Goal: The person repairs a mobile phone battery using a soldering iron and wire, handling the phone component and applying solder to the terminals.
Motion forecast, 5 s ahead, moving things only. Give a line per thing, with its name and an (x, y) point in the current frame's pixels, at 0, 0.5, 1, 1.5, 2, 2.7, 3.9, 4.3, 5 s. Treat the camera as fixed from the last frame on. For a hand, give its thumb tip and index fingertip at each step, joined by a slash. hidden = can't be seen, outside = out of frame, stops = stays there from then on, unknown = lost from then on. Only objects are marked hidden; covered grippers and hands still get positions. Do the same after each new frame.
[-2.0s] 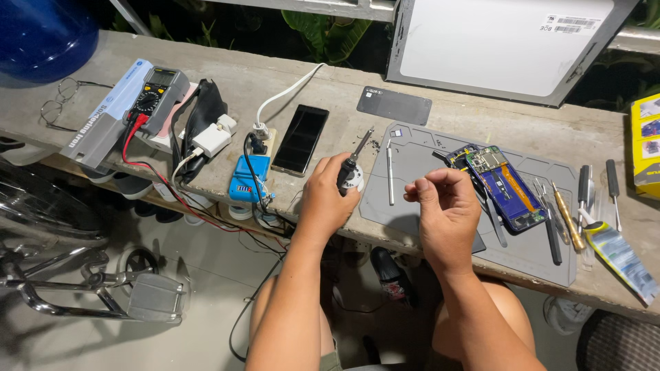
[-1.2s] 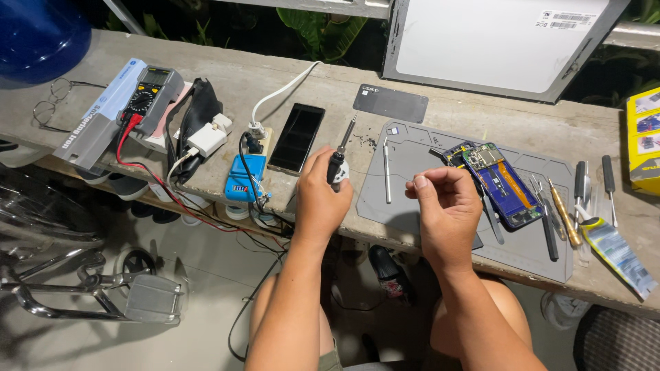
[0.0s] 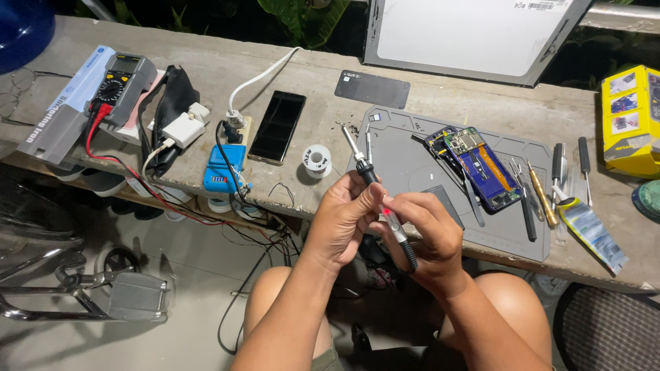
soldering iron: (370, 179) (403, 172) (378, 166) (398, 174) (398, 178) (386, 193) stops
left hand: (379, 183)/(377, 182) (410, 175)/(410, 184) (377, 169)/(386, 176) (398, 181)/(406, 189) (397, 185)/(406, 194) (387, 198)/(405, 200) (388, 200)/(405, 200) (388, 200)/(405, 200) (391, 201)/(408, 204)
right hand: (375, 219)/(381, 202) (399, 208)/(416, 181) (426, 199)/(427, 163) (422, 220)/(446, 146) (405, 217)/(410, 156) (443, 219)/(444, 148) (417, 220)/(423, 151) (410, 219)/(413, 155) (398, 224)/(401, 162)

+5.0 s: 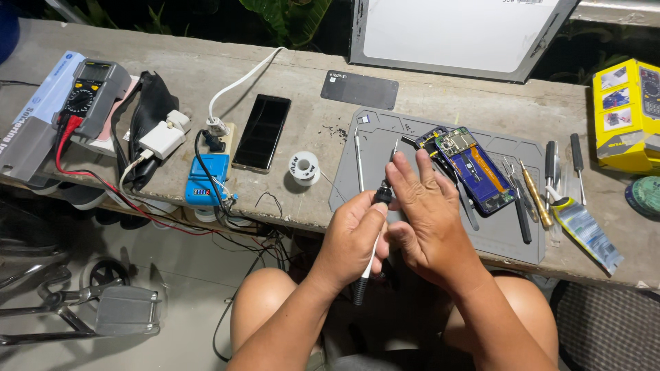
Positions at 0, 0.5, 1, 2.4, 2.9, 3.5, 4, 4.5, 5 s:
soldering iron: (382, 198) (375, 193) (383, 195) (383, 196) (340, 169) (357, 180) (373, 179) (405, 170) (396, 174)
left hand: (383, 208)/(401, 210) (375, 201)/(392, 199) (383, 205)/(399, 204) (384, 206)/(401, 206) (349, 172)/(357, 174) (376, 182)/(370, 182) (396, 181)/(385, 180) (422, 183)/(414, 171) (415, 187)/(407, 175)
right hand: (390, 233)/(392, 167) (448, 244)/(470, 163) (401, 229)/(405, 159) (402, 229)/(397, 162) (403, 208)/(400, 198) (398, 217)/(403, 210) (411, 211)/(416, 207) (440, 204)/(438, 205) (435, 206)/(432, 209)

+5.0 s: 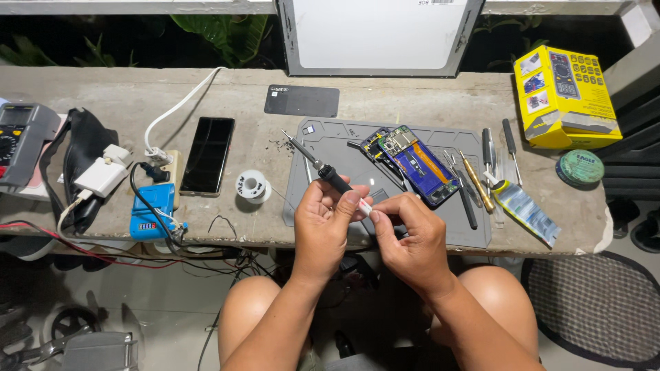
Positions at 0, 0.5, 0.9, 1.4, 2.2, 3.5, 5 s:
soldering iron: (335, 180) (317, 190) (297, 189) (298, 188) (298, 189) (309, 192) (350, 180)
left hand: (355, 191)/(348, 179) (345, 200)/(334, 189) (318, 200)/(312, 187) (315, 200)/(317, 185) (316, 202)/(316, 187) (336, 204)/(326, 190) (362, 194)/(362, 181)
right hand: (374, 208)/(372, 210) (359, 210)/(359, 214) (347, 218)/(342, 217) (356, 222)/(345, 216) (356, 221)/(345, 218) (347, 216)/(345, 218) (383, 207)/(379, 215)

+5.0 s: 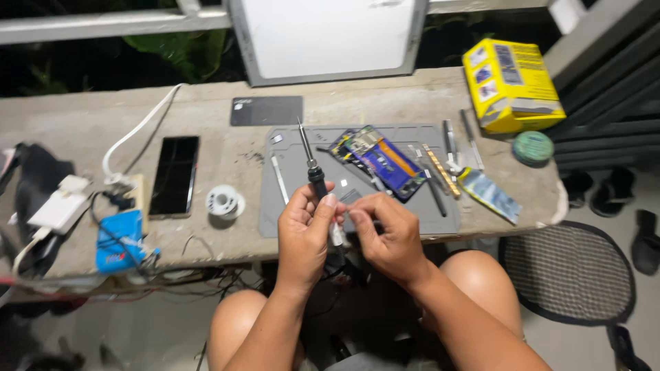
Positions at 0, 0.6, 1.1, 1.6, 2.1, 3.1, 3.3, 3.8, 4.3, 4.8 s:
soldering iron: (319, 185) (385, 186) (423, 201) (422, 199) (347, 182) (256, 188) (265, 182) (292, 165) (284, 161) (260, 168)
round tin with metal shavings: (531, 154) (531, 154) (528, 149) (517, 150) (441, 145) (285, 204) (293, 201) (313, 186) (305, 182) (285, 177)
round green tin lid: (533, 146) (533, 146) (525, 144) (513, 147) (428, 140) (292, 193) (298, 191) (321, 178) (335, 174) (334, 167)
left hand: (332, 197)/(331, 185) (391, 201)/(391, 191) (430, 217)/(429, 204) (431, 214)/(431, 202) (360, 196)/(347, 182) (305, 222)/(276, 180) (313, 222)/(289, 179) (327, 210)/(314, 164) (319, 201)/(302, 159) (295, 201)/(278, 152)
right hand: (353, 208)/(350, 216) (536, 145)/(540, 138) (513, 151)/(520, 131) (507, 149)/(514, 131) (426, 144)/(437, 121) (297, 191)/(288, 171) (302, 193)/(293, 170) (321, 187)/(315, 164) (338, 165)/(321, 151) (349, 148)/(327, 140)

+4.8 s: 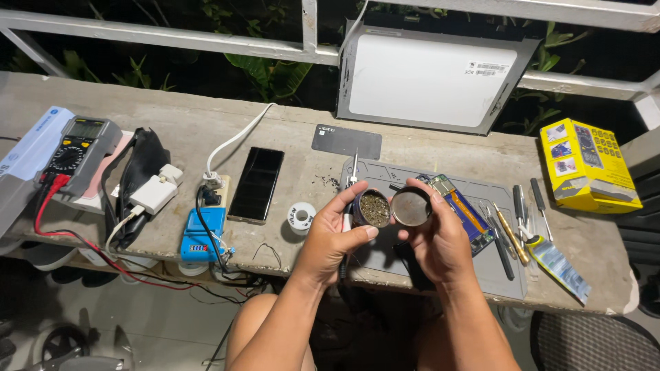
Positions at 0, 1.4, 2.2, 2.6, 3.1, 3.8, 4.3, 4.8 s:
soldering iron: (349, 196) (300, 183) (265, 178) (272, 178) (290, 170) (281, 175) (276, 178) (355, 198)
round tin with metal shavings: (372, 209) (325, 186) (292, 174) (301, 175) (317, 184) (338, 188) (318, 192) (320, 195)
round green tin lid: (410, 208) (388, 198) hidden hidden hidden (305, 170) stops
left hand: (378, 234)/(366, 184) (345, 206)/(310, 169) (314, 189)/(272, 162) (322, 190)/(285, 160) (321, 205)/(306, 158) (304, 210)/(298, 159) (296, 203)/(288, 161) (372, 236)/(374, 189)
right hand: (434, 194)/(408, 181) (387, 212)/(402, 183) (305, 177)/(309, 148) (329, 179)/(325, 156) (315, 196)/(327, 150) (335, 210)/(342, 158) (335, 210)/(330, 174) (380, 228)/(367, 226)

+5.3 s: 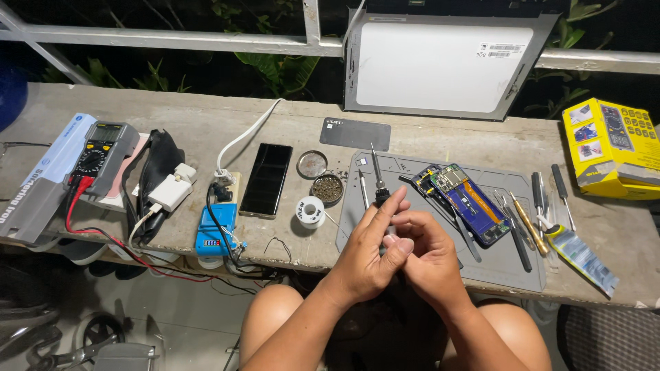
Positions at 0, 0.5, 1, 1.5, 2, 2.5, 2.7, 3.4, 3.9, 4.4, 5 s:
soldering iron: (383, 198) (381, 195) (398, 196) (384, 203) (387, 200) (389, 199) (382, 193) (368, 192) (376, 190) (370, 199) (382, 198)
white solder wire spool: (310, 212) (310, 212) (310, 212) (310, 212) (310, 212) (310, 212) (310, 212) (296, 210) (308, 214) stops
left hand: (409, 248)/(401, 190) (402, 243)/(396, 184) (454, 273)/(448, 257) (491, 362)/(526, 351) (441, 254)/(436, 255) (407, 241)/(408, 238) (360, 218)/(363, 214) (304, 220)/(303, 196) (324, 208)/(317, 194) (322, 198)/(323, 198) (316, 199)/(315, 195)
right hand: (390, 237)/(400, 220) (384, 238)/(391, 221) (396, 216)/(410, 200) (390, 209)/(395, 200) (393, 205)/(395, 197) (392, 209)/(397, 198) (386, 194)/(391, 188) (374, 190)/(380, 189) (376, 189)/(383, 188) (375, 201)/(378, 195) (387, 203)/(389, 195)

